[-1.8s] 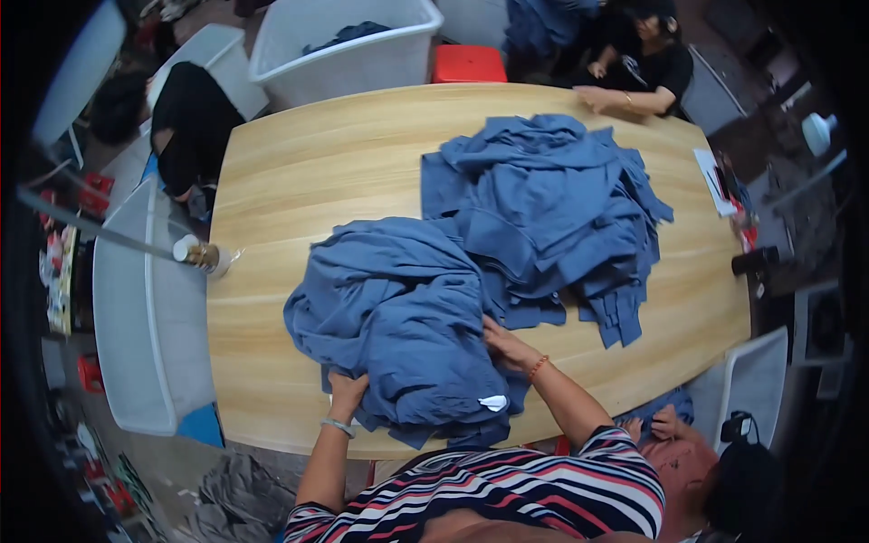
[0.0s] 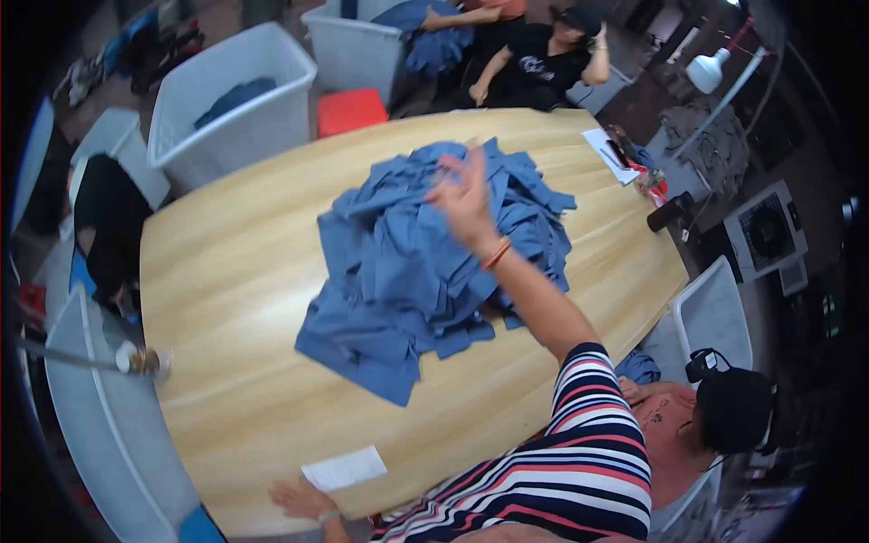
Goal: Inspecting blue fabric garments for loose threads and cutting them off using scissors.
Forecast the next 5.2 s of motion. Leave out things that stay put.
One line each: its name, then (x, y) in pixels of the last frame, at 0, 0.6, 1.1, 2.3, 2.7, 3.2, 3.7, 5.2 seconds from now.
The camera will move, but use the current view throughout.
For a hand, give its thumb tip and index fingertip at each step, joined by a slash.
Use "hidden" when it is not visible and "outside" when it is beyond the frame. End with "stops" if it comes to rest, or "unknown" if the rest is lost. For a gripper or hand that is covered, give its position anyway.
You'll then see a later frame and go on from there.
pile of blue shirts: (421, 265) (425, 255) (438, 250) (371, 373) stops
left hand: (301, 473)/(272, 477) (298, 481)/(271, 486) (397, 328)/(358, 292) (310, 483)/(277, 466) (341, 520)/(312, 524) (340, 514)/(320, 521) (294, 472)/(289, 476) outside
right hand: (435, 179)/(463, 148) (498, 168)/(507, 167) (464, 179)/(469, 168) (399, 267)/(390, 228) (282, 416)/(255, 406) (252, 444)/(232, 442) (254, 444)/(239, 439) outside

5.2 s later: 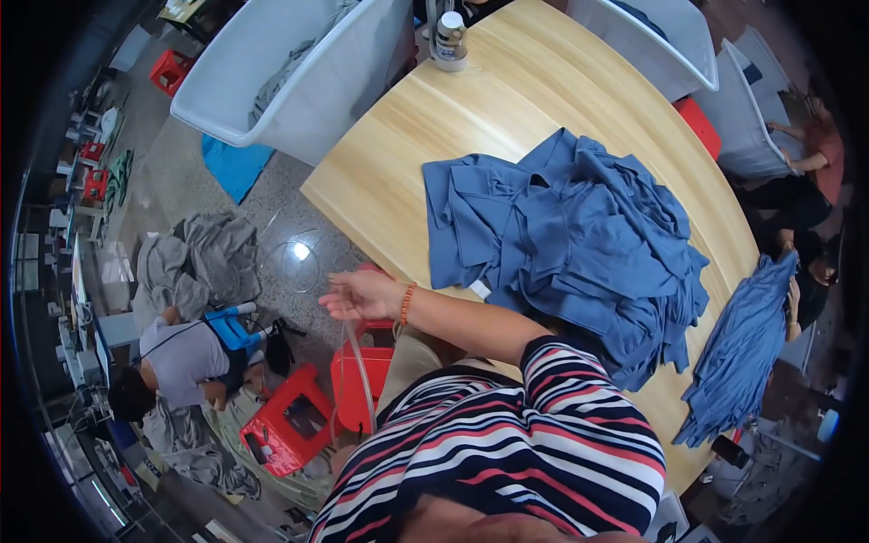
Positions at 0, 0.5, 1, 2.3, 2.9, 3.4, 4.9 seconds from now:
red-handled air gun with hose: (339, 288) (259, 237) (680, 251) (637, 376) (608, 372) (635, 362) (643, 304)
blue buttoned shirt: hidden hidden hidden (632, 241) (615, 225) (639, 231) (635, 230)
left hand: (368, 454)/(364, 442) (365, 430)/(363, 418) (436, 334)/(444, 321) (630, 273)/(623, 268) (600, 284)/(601, 270) (642, 239)/(633, 241) (625, 208)/(626, 215)
right hand: (331, 274)/(329, 291) (287, 284)/(291, 282) (640, 289)/(639, 283) (626, 379)/(641, 376) (601, 382)/(613, 374) (626, 370)/(637, 362) (635, 318)/(643, 315)

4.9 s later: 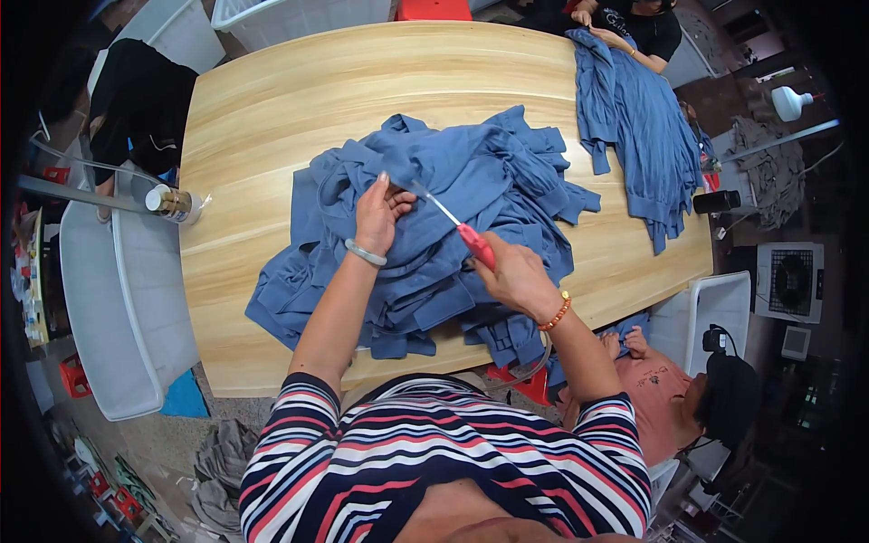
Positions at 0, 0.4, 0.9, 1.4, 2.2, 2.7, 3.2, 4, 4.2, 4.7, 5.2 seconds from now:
red-handled air gun with hose: (474, 243) (499, 278) (487, 309) (519, 274) (557, 229) (530, 238) (500, 257) (486, 299) (491, 281) (488, 263) (469, 257)
blue buttoned shirt: (421, 176) (411, 180) (426, 183) (569, 226) (631, 235) stops
blue buttoned shirt: hidden hidden hidden hidden (408, 209) (404, 217) (414, 184) (404, 207) (399, 208) (416, 198) (412, 200)
left hand: (388, 179)/(395, 182) (422, 237)/(416, 224) (423, 216)/(422, 220) (579, 359)/(592, 345) (418, 290)/(406, 262) (346, 252)/(345, 249) (373, 209)/(360, 195) (405, 265)/(400, 264) (400, 233)/(388, 229) (384, 217)/(386, 220) (387, 219)/(385, 228)
right hand: (477, 264)/(485, 249) (496, 294)/(503, 276) (493, 324)/(499, 310) (656, 238)/(662, 230) (553, 247)/(553, 226) (524, 252)/(519, 223) (496, 277)/(492, 242) (490, 321)/(483, 293) (493, 296)/(484, 268) (489, 280)/(486, 253) (474, 274)/(473, 249)

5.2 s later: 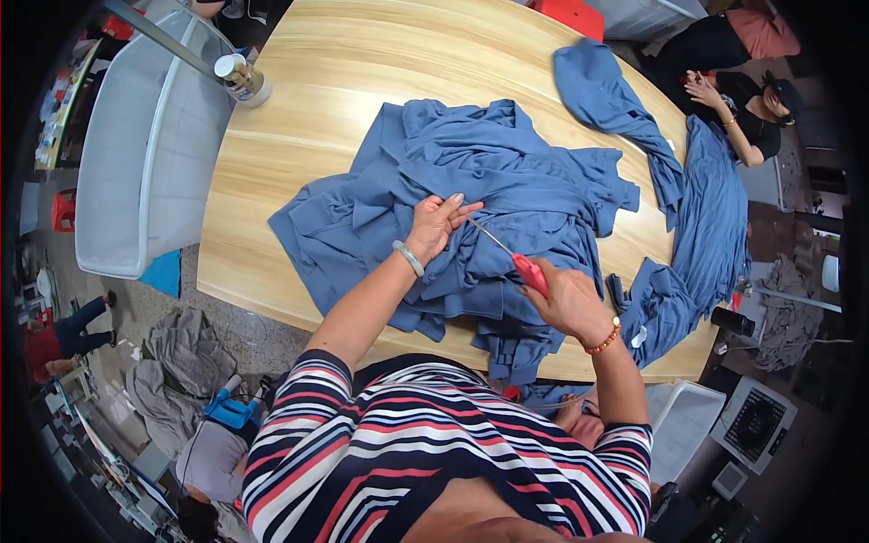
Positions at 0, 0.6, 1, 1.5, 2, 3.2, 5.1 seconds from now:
red-handled air gun with hose: (528, 271) (514, 249) (487, 241) (517, 279) hidden (566, 202) (608, 224)
blue buttoned shirt: (489, 187) (489, 181) (479, 183) (498, 168) (616, 278) (657, 311) (657, 311)
blue buttoned shirt: hidden hidden hidden hidden hidden (459, 187) (514, 202)
left hand: (460, 195)/(454, 201) (424, 161)/(428, 166) (427, 174)/(429, 180) (415, 154)/(428, 151) (557, 405)/(587, 391) (363, 106)/(363, 103) (429, 168)/(428, 149)
right hand: (526, 289)/(534, 265) (510, 270)/(517, 240) (486, 259)/(497, 235) (517, 297)/(526, 275) (627, 306)/(644, 288) (555, 218)/(563, 193) (597, 232)/(603, 232)

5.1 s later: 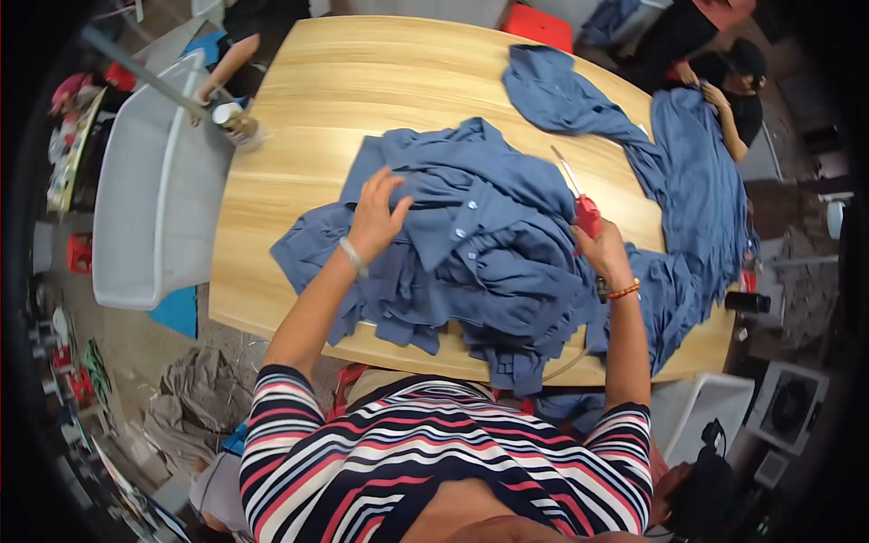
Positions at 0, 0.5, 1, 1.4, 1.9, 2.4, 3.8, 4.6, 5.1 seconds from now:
red-handled air gun with hose: (585, 214) (553, 267) (542, 283) (548, 277) (546, 277) (534, 260) hidden (521, 314) (522, 318)
blue buttoned shirt: (482, 204) (486, 197) (475, 197) (484, 193) (488, 197) (481, 194) (714, 327) (638, 301) (638, 301)
blue buttoned shirt: hidden hidden hidden hidden hidden hidden (530, 257) (500, 250) (488, 244)
left hand: (400, 184)/(396, 166) (488, 200)/(489, 197) (469, 263)/(472, 261) (476, 195)/(475, 197) (474, 201)/(476, 208) (457, 169)/(463, 175) (650, 389)/(663, 384) (448, 236)/(444, 238) (438, 248)/(437, 250)
right hand: (575, 224)/(582, 224) (547, 281)/(561, 272) (536, 301)/(548, 286) (539, 290)/(551, 276) (539, 289)/(554, 279) (525, 273)/(535, 258) (702, 349)/(714, 338) (520, 329)/(521, 297) (515, 342)/(516, 311)

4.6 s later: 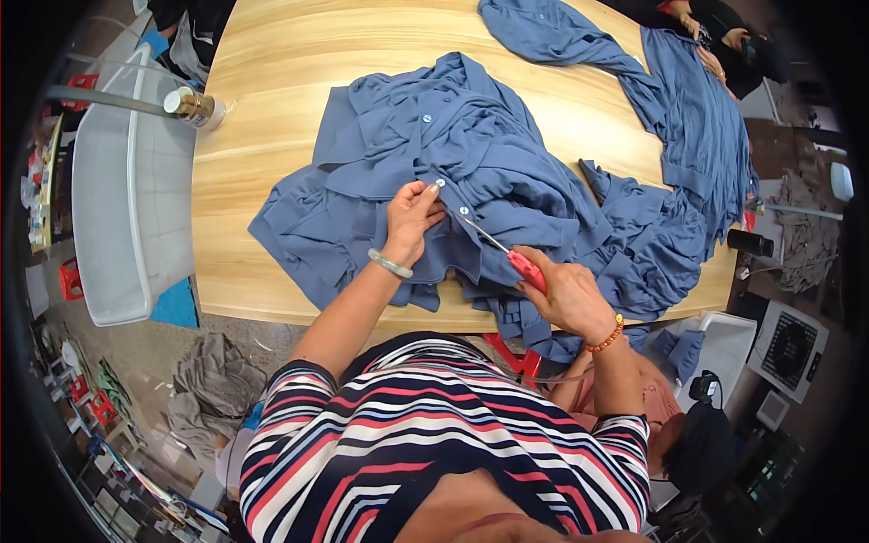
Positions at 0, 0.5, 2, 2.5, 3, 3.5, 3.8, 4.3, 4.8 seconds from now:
red-handled air gun with hose: (525, 269) (527, 274) hidden hidden (620, 267) (531, 258) (517, 245) (533, 213) (489, 184)
blue buttoned shirt: (496, 197) (482, 192) (491, 262) (709, 266) (657, 238) stops
blue buttoned shirt: (414, 115) (414, 115) (414, 115) (414, 115) (448, 115) (443, 139) (442, 138) (430, 138) (425, 138)
left hand: (436, 186)/(432, 189) (427, 200)/(426, 203) (485, 406)/(507, 398) (649, 383)/(651, 372) (453, 123)/(445, 113) (453, 180)/(454, 178) (445, 184)/(446, 194) (434, 129)/(427, 137) (421, 133)/(416, 139)
right hand: (526, 285)/(525, 249) (522, 300)/(520, 266) (529, 286)/(526, 257) (721, 315)/(730, 313) (614, 277)/(628, 249) (532, 279)/(531, 236) (526, 264)/(522, 224) (530, 231)/(530, 194) (496, 204)/(494, 176)

